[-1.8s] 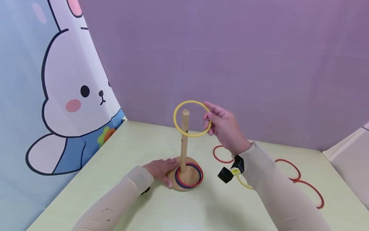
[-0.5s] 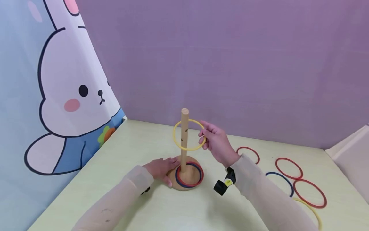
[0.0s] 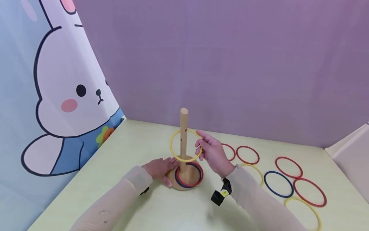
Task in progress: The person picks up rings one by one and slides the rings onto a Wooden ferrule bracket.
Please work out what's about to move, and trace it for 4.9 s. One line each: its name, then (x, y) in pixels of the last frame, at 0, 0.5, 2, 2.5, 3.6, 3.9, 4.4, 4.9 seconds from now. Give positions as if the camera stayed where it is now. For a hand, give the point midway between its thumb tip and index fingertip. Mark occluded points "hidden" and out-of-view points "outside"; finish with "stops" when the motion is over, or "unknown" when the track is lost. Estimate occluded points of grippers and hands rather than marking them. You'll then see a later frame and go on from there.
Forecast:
yellow plastic ring: (186, 145) (187, 154) (189, 172) stops
right hand: (196, 136) (196, 146) (197, 162) (197, 164) (213, 167) (231, 167) (245, 181) (249, 191)

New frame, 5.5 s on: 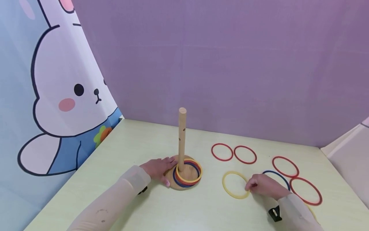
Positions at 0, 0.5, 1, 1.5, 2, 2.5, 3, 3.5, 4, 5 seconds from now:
yellow plastic ring: (236, 185) (236, 185) (236, 185) (236, 185) (235, 186) (235, 186) (232, 187) (231, 185) (231, 179) (233, 160)
right hand: (247, 191) (244, 182) (245, 182) (243, 182) (241, 183) (241, 183) (238, 182) (239, 179) (240, 174) (242, 157)

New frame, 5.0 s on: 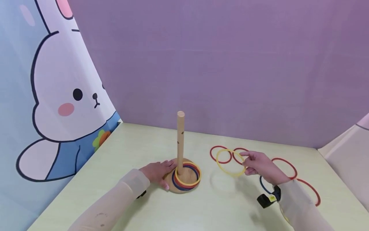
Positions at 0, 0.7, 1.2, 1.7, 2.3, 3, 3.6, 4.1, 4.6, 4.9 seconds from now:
yellow plastic ring: (232, 162) (228, 150) (218, 137) (217, 129) (211, 120) (194, 116) (185, 120) (183, 126) (184, 133) (185, 138)
right hand: (240, 159) (237, 145) (229, 134) (228, 125) (221, 116) (207, 112) (197, 115) (195, 121) (196, 128) (196, 133)

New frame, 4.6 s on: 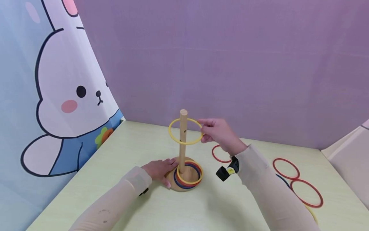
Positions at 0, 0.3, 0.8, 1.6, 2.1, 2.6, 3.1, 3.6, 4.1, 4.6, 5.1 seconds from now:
yellow plastic ring: (186, 131) (187, 135) (188, 144) (188, 156) (188, 164) (188, 169) (187, 171) stops
right hand: (198, 126) (198, 131) (199, 139) (198, 152) (198, 160) (198, 164) (197, 167) (198, 168) (212, 174) (240, 179) (269, 190)

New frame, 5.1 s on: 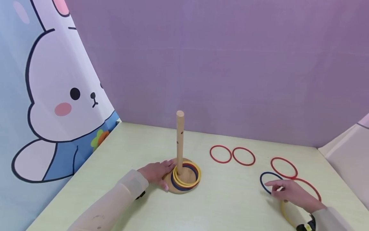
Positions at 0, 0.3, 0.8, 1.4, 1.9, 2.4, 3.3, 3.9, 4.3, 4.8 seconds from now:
yellow plastic ring: (298, 214) (298, 214) (299, 215) (297, 216) (281, 217) (273, 216) (248, 206) (237, 198) (235, 180) (231, 158)
right hand: (268, 190) (278, 200) (282, 203) (279, 204) (270, 202) (266, 202) (252, 198) (242, 189) (240, 171) (239, 152)

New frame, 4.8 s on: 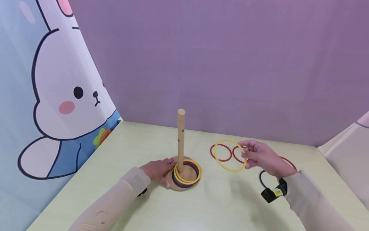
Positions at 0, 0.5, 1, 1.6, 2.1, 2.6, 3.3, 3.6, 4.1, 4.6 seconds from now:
yellow plastic ring: (231, 155) (228, 144) (225, 143) (221, 131) (215, 125) (205, 122) (202, 117) (197, 118) (193, 122) (192, 136)
right hand: (239, 150) (239, 142) (235, 141) (231, 130) (226, 125) (218, 119) (214, 115) (211, 115) (206, 119) (203, 132)

